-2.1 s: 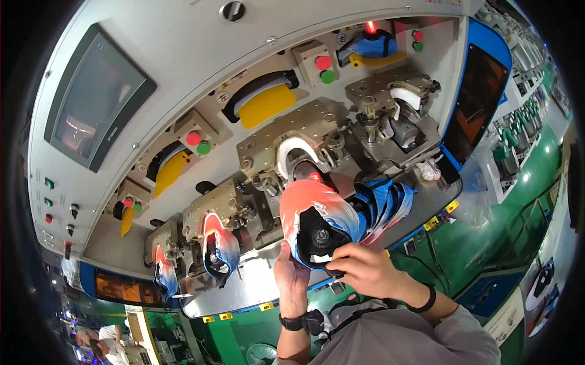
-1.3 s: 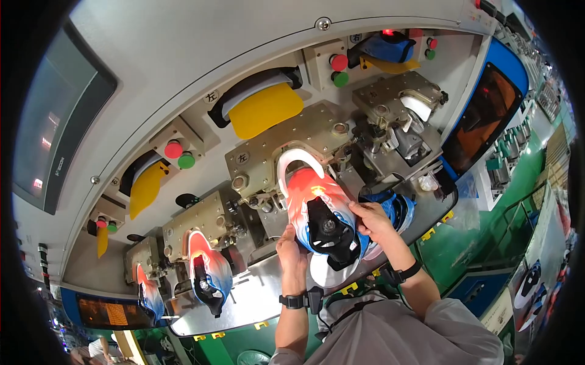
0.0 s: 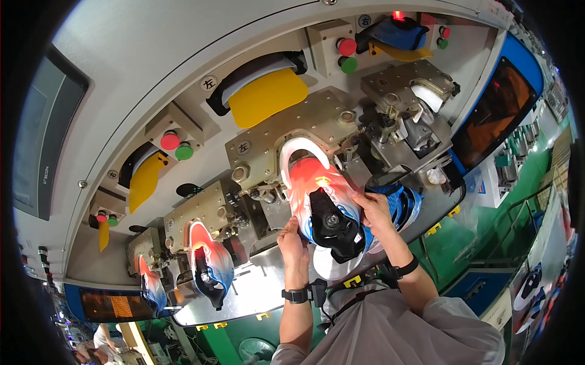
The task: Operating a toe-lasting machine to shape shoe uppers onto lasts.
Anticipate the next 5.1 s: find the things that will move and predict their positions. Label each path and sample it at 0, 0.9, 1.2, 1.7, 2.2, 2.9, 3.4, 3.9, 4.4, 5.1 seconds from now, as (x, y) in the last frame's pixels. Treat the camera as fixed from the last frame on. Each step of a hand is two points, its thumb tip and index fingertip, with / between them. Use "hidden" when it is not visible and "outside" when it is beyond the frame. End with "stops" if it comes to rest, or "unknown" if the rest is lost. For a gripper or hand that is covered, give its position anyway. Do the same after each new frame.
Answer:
coral and blue shoe upper: (396, 35) (396, 35) (396, 35) (396, 35) (401, 33) (439, 182) (419, 147) stops
left hand: (291, 217)/(299, 216) (292, 217)/(297, 215) (290, 214)/(296, 213) (295, 215)/(300, 212) (263, 280)/(273, 272) (417, 191)/(415, 182) (399, 146)/(402, 149) (395, 152)/(397, 152) (393, 148)/(400, 152) (395, 150)/(396, 149)
right hand: (354, 192)/(355, 204) (352, 193)/(358, 205) (349, 194)/(353, 205) (350, 195)/(350, 205) (424, 33)/(428, 19) (491, 212)/(489, 196) (449, 142)/(444, 154) (442, 142)/(442, 155) (442, 142)/(442, 154) (440, 143)/(438, 151)

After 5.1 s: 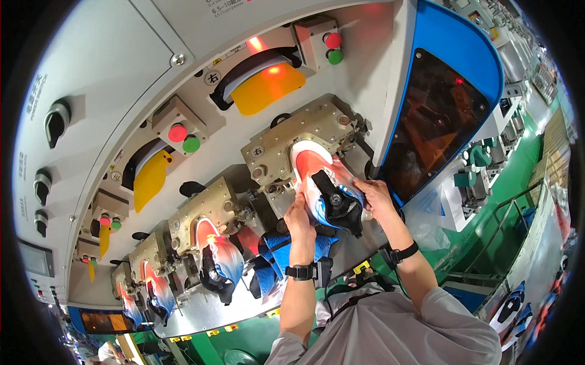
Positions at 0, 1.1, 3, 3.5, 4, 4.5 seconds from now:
coral and blue shoe upper: hidden hidden (291, 281) (301, 294) (291, 340) outside
coral and blue shoe upper: hidden hidden hidden hidden (261, 339) outside
coral and blue shoe upper: hidden hidden hidden hidden (248, 347) outside
stack of shoe uppers: (288, 258) (288, 258) (290, 276) (293, 294) (270, 359) outside
white-lined blue shoe upper: hidden hidden (298, 246) (305, 254) (299, 261) (299, 261)
left hand: (300, 194)/(304, 191) (283, 246)/(281, 247) (313, 285)/(301, 287) (320, 307)/(310, 299) (299, 364)/(286, 342) outside
right hand: (355, 179)/(355, 188) (361, 212)/(357, 216) (311, 257)/(317, 242) (322, 287)/(328, 245) outside/(324, 358) outside

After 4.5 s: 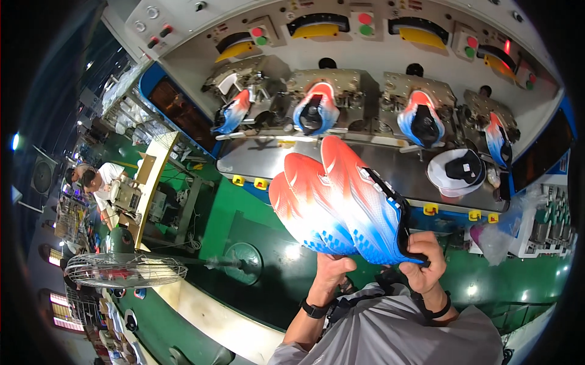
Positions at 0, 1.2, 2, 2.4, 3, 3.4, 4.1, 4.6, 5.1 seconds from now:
coral and blue shoe upper: (367, 203) (226, 45) stops
coral and blue shoe upper: (314, 201) (192, 171) (186, 160) (187, 160) (270, 50) (306, 30) (315, 23) stops
coral and blue shoe upper: (286, 203) hidden hidden hidden (225, 132) (233, 141) (233, 135) (317, 115) (437, 42)
stack of shoe uppers: (343, 205) (187, 167) (182, 156) (183, 155) (222, 127) (228, 137) (228, 129) (314, 122) hidden
left hand: (357, 261)/(342, 224) (184, 190)/(189, 177) (174, 181)/(184, 167) (178, 182)/(184, 165) (226, 143)/(231, 127) (229, 153)/(238, 141) (208, 153)/(230, 132) (287, 145)/(293, 124) (369, 132)/(369, 120)
right hand: (401, 266)/(412, 245) (224, 49)/(226, 42) (271, 44)/(283, 51) (237, 73)/(242, 73) (302, 75)/(304, 65) (320, 37)/(320, 31) (370, 31)/(374, 41) (376, 135)/(351, 103) (450, 69)/(454, 60)

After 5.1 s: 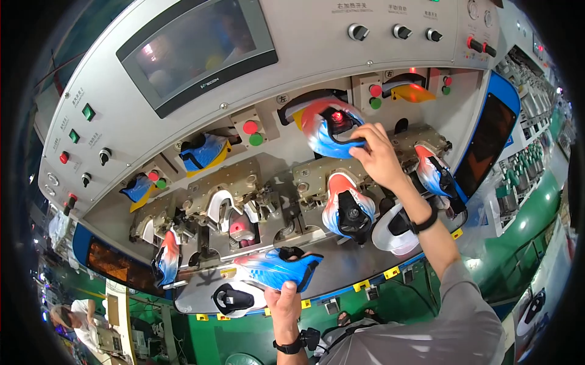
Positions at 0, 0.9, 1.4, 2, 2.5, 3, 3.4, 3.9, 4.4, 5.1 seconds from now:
coral and blue shoe upper: (348, 207) (348, 207) (348, 207) (348, 207) (339, 210) (339, 224) (334, 325) outside outside hidden
coral and blue shoe upper: (238, 297) (238, 297) (238, 297) (238, 297) (238, 297) (238, 297) (238, 297) (240, 288) outside outside
coral and blue shoe upper: (331, 127) (312, 109) stops
coral and blue shoe upper: (279, 269) (292, 265) (318, 216) (432, 95) (412, 84) stops
left hand: (291, 284)/(288, 261) (325, 290)/(299, 269) (359, 254)/(336, 231) (327, 233)/(326, 237) (322, 235)/(322, 238) (321, 254)/(316, 247) outside/(324, 342) outside outside unknown
right hand: (354, 152)/(357, 138) (361, 107)/(363, 107) (416, 181)/(388, 173) (445, 113)/(448, 103) (423, 91)/(424, 83) (423, 89)/(422, 95) (393, 228)/(391, 229) (272, 294)/(263, 285) outside unknown

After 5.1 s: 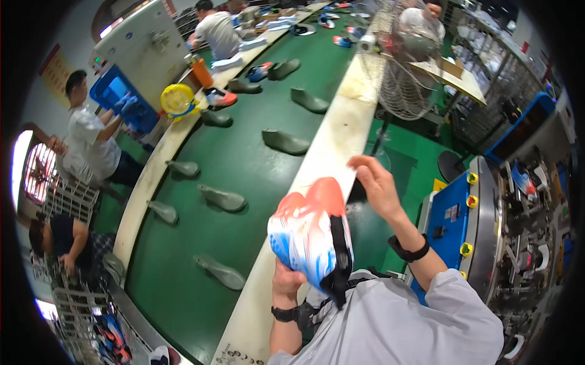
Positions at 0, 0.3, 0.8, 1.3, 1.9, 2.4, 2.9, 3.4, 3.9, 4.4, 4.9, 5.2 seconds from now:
coral and blue shoe upper: (291, 233) (231, 213) (224, 190) (238, 172) (276, 109) (309, 104) stops
coral and blue shoe upper: (326, 237) (275, 189) (290, 115) (311, 63) stops
coral and blue shoe upper: (523, 181) (523, 181) (523, 181) (523, 181) (523, 181) (523, 181) (523, 181) (523, 181) (523, 181) (523, 181) (529, 202) (496, 209)
left hand: (308, 278)/(302, 233) (285, 229)/(266, 204) (233, 192)/(242, 189) (227, 182)/(235, 186) (280, 134)/(280, 136) (284, 197)/(285, 194) (363, 208)/(366, 206) (420, 248)/(421, 248) (447, 307)/(440, 309) (447, 229)/(444, 236) (453, 165)/(452, 182) (480, 177)/(476, 194)
right hand: (359, 168)/(354, 161) (326, 247)/(323, 214) (304, 141)/(308, 129) (294, 75)/(304, 67) (296, 118)/(296, 110) (343, 166)/(343, 154) (484, 284)/(491, 283) (475, 316)/(482, 316) outside (500, 228)/(508, 224) (516, 183)/(520, 186) (484, 190)/(487, 197)

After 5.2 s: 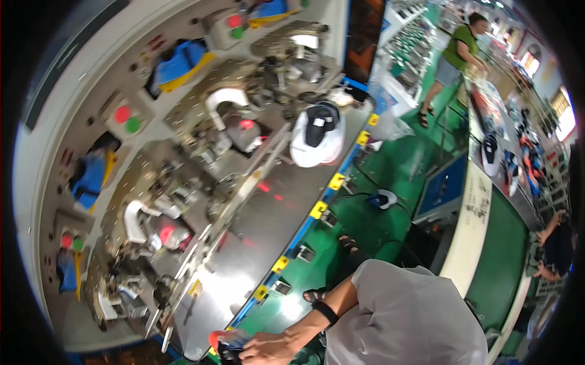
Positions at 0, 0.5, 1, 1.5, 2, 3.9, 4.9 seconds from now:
coral and blue shoe upper: (383, 199) (383, 199) (383, 199) (386, 199) (446, 200) outside hidden
coral and blue shoe upper: (230, 347) (345, 283) (370, 245) (345, 238) (418, 171) (486, 344) hidden
left hand: outside/(249, 362) (311, 304)/(311, 287) (358, 209)/(352, 213) (347, 211)/(340, 215) (428, 175)/(422, 178) (482, 338)/(476, 338) (446, 211)/(446, 216)
right hand: outside (350, 248)/(334, 245) (378, 218)/(383, 216) (370, 207)/(372, 205) (445, 234)/(440, 223) (467, 342)/(470, 347) (448, 263)/(453, 257)

